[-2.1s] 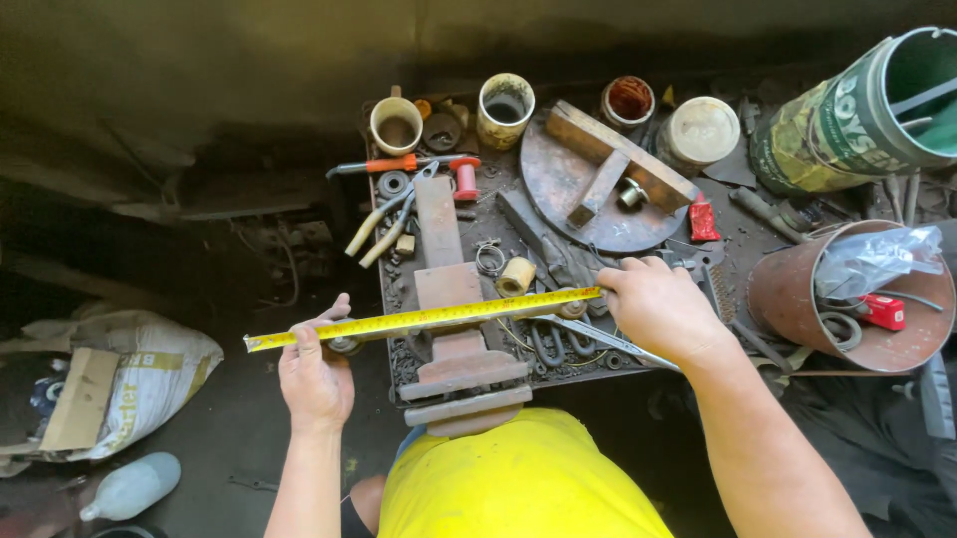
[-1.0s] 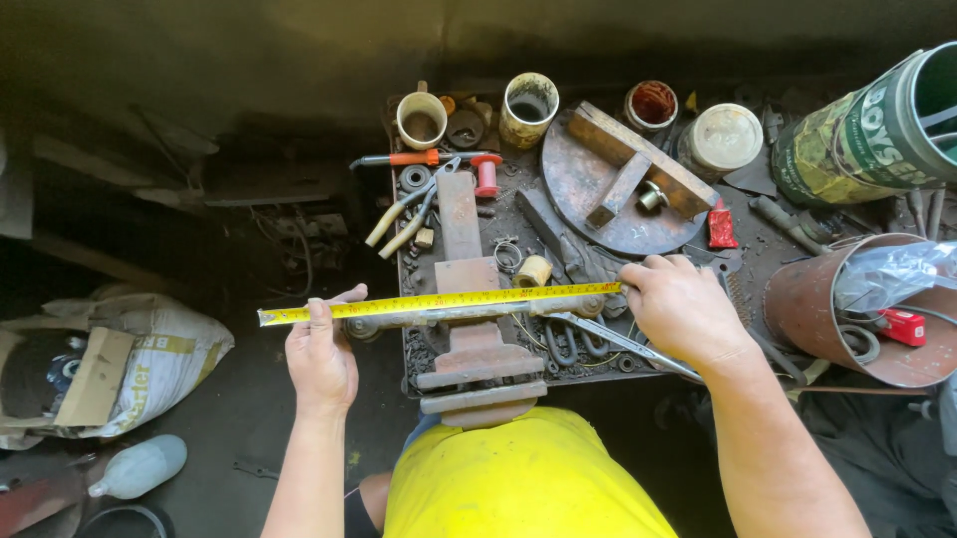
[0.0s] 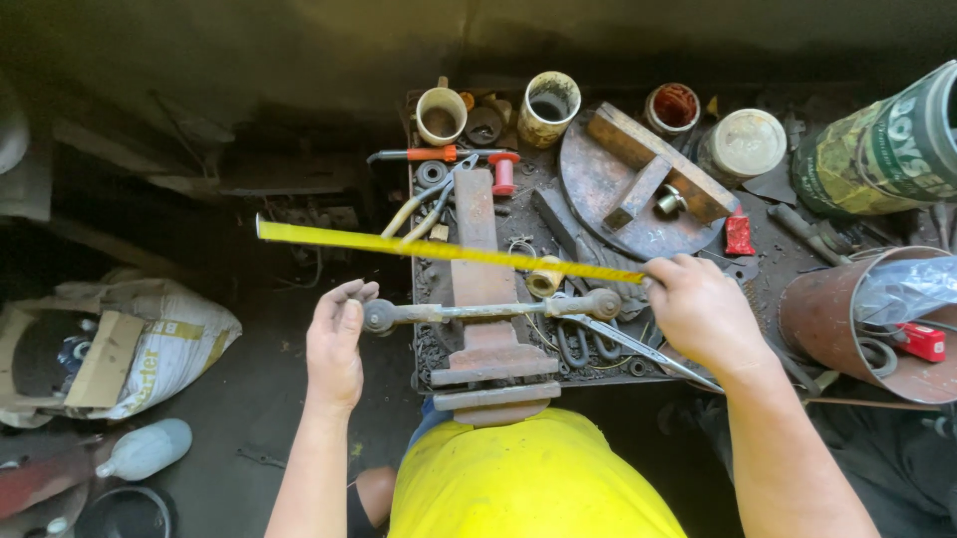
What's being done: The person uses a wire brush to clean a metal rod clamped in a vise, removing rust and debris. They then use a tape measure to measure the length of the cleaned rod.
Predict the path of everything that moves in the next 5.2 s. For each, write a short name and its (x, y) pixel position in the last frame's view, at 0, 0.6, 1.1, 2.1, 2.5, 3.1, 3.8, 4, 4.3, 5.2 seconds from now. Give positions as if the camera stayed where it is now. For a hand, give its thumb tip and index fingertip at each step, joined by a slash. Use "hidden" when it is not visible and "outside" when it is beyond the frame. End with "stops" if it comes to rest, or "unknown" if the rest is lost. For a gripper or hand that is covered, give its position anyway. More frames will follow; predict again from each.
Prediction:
yellow tape measure: (464, 253) (654, 179) (650, 182) (673, 184) (472, 251) (400, 322) (405, 343) (448, 285) (501, 309) (473, 308)
left hand: (351, 296)/(359, 284) (373, 322)/(371, 278) (372, 332)/(364, 271) (360, 325)/(369, 292) (369, 322)/(370, 298) (376, 306)/(372, 301) (371, 311)/(370, 296) (349, 307)/(367, 300) (333, 315)/(328, 285) (351, 315)/(358, 307)
right hand: (651, 282)/(646, 283) (635, 295)/(624, 289) (634, 296)/(622, 292) (657, 312)/(645, 307) (637, 374)/(627, 361) (594, 365)/(593, 355) (603, 365)/(601, 356) (645, 352)/(637, 335) (669, 332)/(664, 334) (642, 310)/(635, 304)

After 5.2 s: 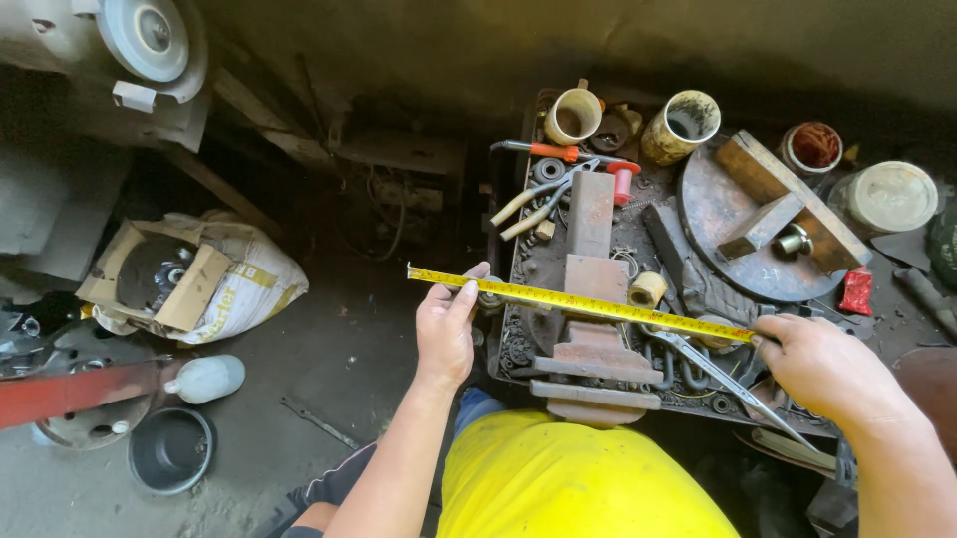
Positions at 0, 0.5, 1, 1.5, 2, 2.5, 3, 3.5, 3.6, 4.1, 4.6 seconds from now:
yellow tape measure: (586, 303) (585, 304) (583, 304) (573, 302) (571, 302) (570, 300) (587, 303) (596, 288) (607, 276) (610, 226) (605, 229)
left hand: (471, 286)/(476, 280) (471, 287)/(475, 286) (471, 288)/(477, 285) (470, 290)/(471, 277) (470, 288)/(469, 276) (469, 288)/(467, 276) (472, 284)/(481, 279) (491, 291)/(487, 273) (495, 291)/(491, 269) (481, 281)/(491, 264) (489, 289)/(493, 271)
right hand: (765, 340)/(752, 335) (762, 340)/(753, 333) (758, 341)/(761, 349) (758, 338)/(746, 332) (759, 334)/(744, 327) (755, 334)/(744, 328) (763, 338)/(762, 347) (772, 334)/(765, 323) (774, 333)/(769, 322) (751, 337)/(745, 335) (749, 336)/(744, 335)

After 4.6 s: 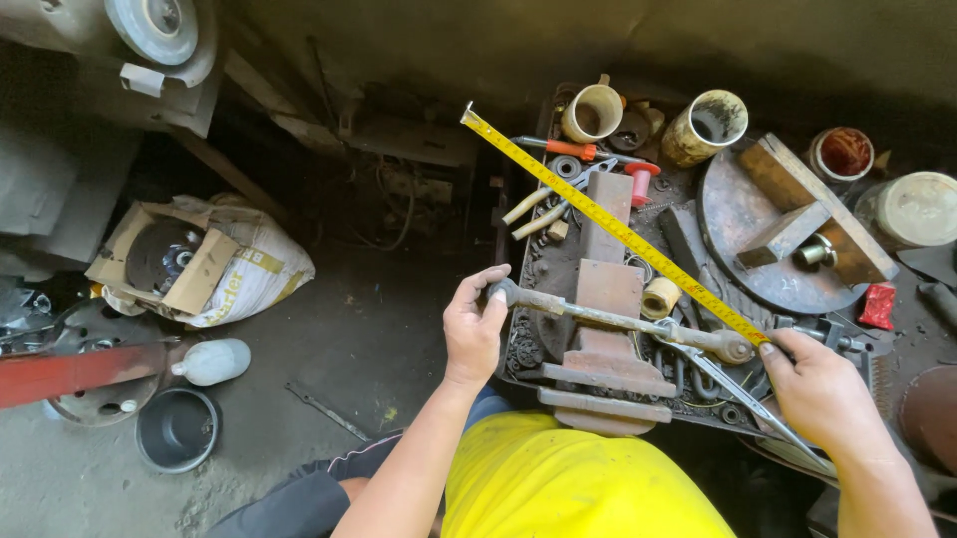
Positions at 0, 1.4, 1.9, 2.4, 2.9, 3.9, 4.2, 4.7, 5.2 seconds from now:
yellow tape measure: (621, 232) (600, 294) (592, 309) (601, 311) (598, 312) (598, 311) (590, 308) (590, 310) (598, 311)
left hand: (499, 292)/(504, 273) (486, 283)/(489, 254) (487, 289)/(490, 275) (486, 288)/(489, 280) (486, 290)/(489, 285) (489, 291)/(490, 282) (491, 289)/(493, 279) (492, 291)/(487, 289) (495, 289)/(488, 289)
right hand: (766, 350)/(760, 348) (781, 362)/(772, 354) (771, 355)/(765, 345) (781, 358)/(772, 346) (785, 361)/(775, 353) (783, 358)/(775, 351) (775, 357)/(782, 365) (772, 352)/(766, 353) (774, 353)/(769, 358)

